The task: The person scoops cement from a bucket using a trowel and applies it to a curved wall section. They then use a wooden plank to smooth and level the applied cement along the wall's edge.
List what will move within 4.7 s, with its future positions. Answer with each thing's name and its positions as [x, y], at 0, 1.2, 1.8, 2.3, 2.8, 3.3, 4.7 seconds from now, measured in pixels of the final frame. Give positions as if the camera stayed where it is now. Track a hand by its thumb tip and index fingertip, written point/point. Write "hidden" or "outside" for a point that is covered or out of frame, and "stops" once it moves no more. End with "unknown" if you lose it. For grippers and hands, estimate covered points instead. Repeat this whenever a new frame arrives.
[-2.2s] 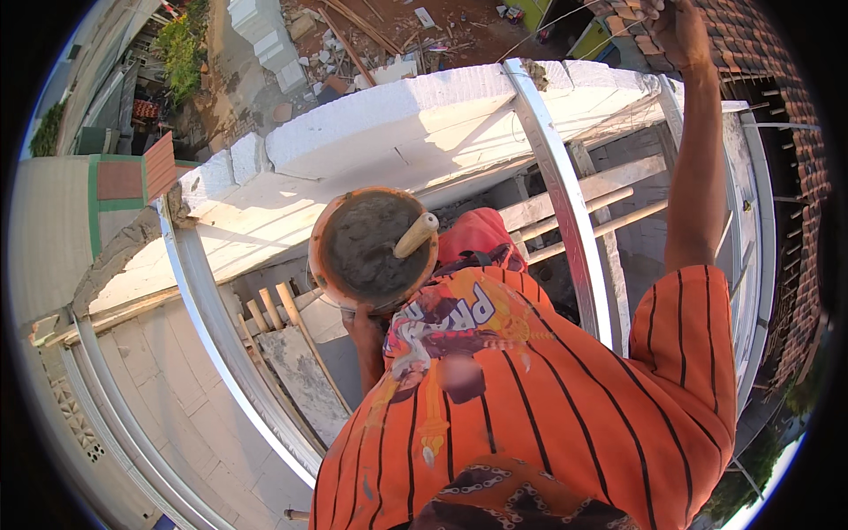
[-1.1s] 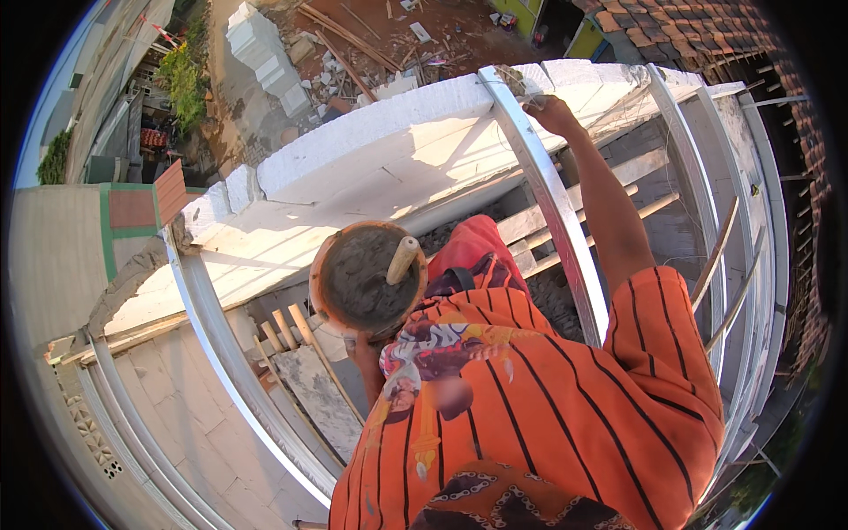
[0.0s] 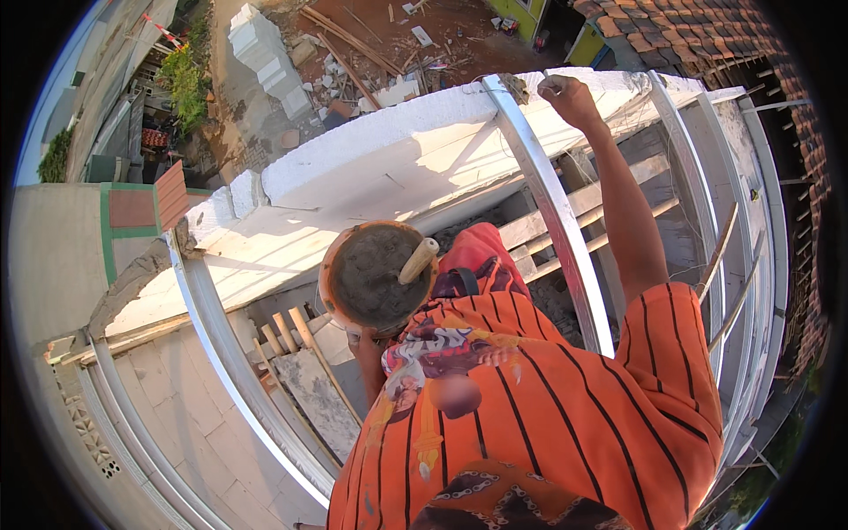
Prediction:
orange bucket of cement: [379, 276] [382, 273] [382, 276] [383, 280] [391, 274] [389, 278] [396, 272]
trowel with wooden handle: [407, 274] [407, 274] [414, 271] [400, 250] [424, 263] [413, 252] [426, 239]
left hand: [371, 330]/[362, 318] [379, 316]/[374, 317] [389, 317]/[387, 313] [396, 321]/[395, 321] [403, 314]/[398, 308] [396, 317]/[394, 317] [398, 311]/[394, 307]
right hand: [545, 93]/[544, 90] [768, 189]/[769, 187] [428, 268]/[424, 247] [423, 240]/[414, 224] [435, 262]/[443, 250] [437, 248]/[428, 240] [449, 234]/[454, 225]

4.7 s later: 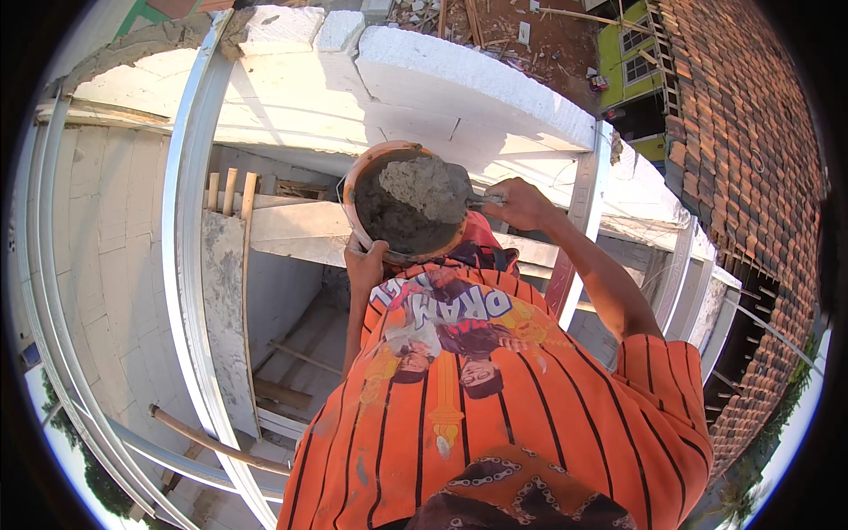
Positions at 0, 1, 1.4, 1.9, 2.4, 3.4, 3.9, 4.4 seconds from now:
trowel with wooden handle: [470, 199] [614, 120] [607, 112] [617, 171] [560, 167] [480, 200] [441, 232] [471, 204]
right hand: [486, 209]/[490, 204] [620, 146]/[630, 144] [620, 141]/[620, 154] [630, 192]/[625, 208] [546, 196]/[550, 200] [498, 215]/[508, 221] [445, 237]/[460, 240] [485, 209]/[489, 216]

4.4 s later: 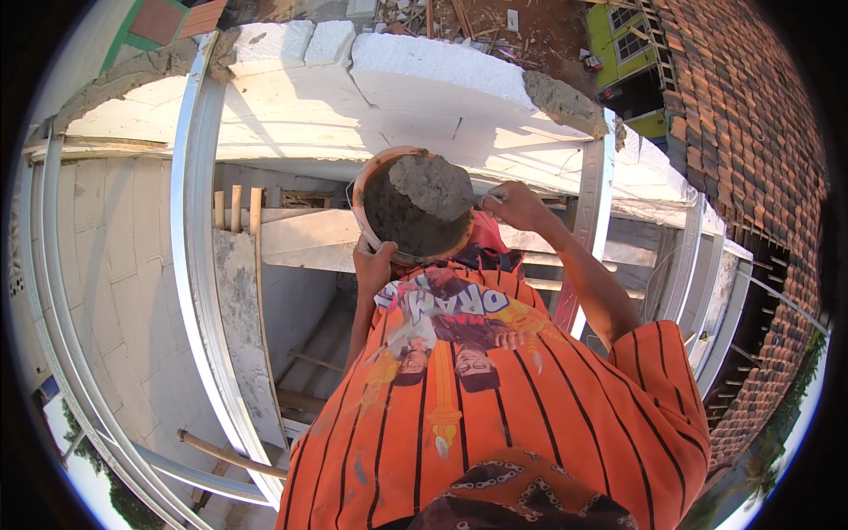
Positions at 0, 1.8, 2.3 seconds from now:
trowel with wooden handle: [473, 197] [473, 185] [445, 213]
right hand: [487, 201]/[493, 208] [487, 194]/[504, 193] [456, 220]/[465, 218]

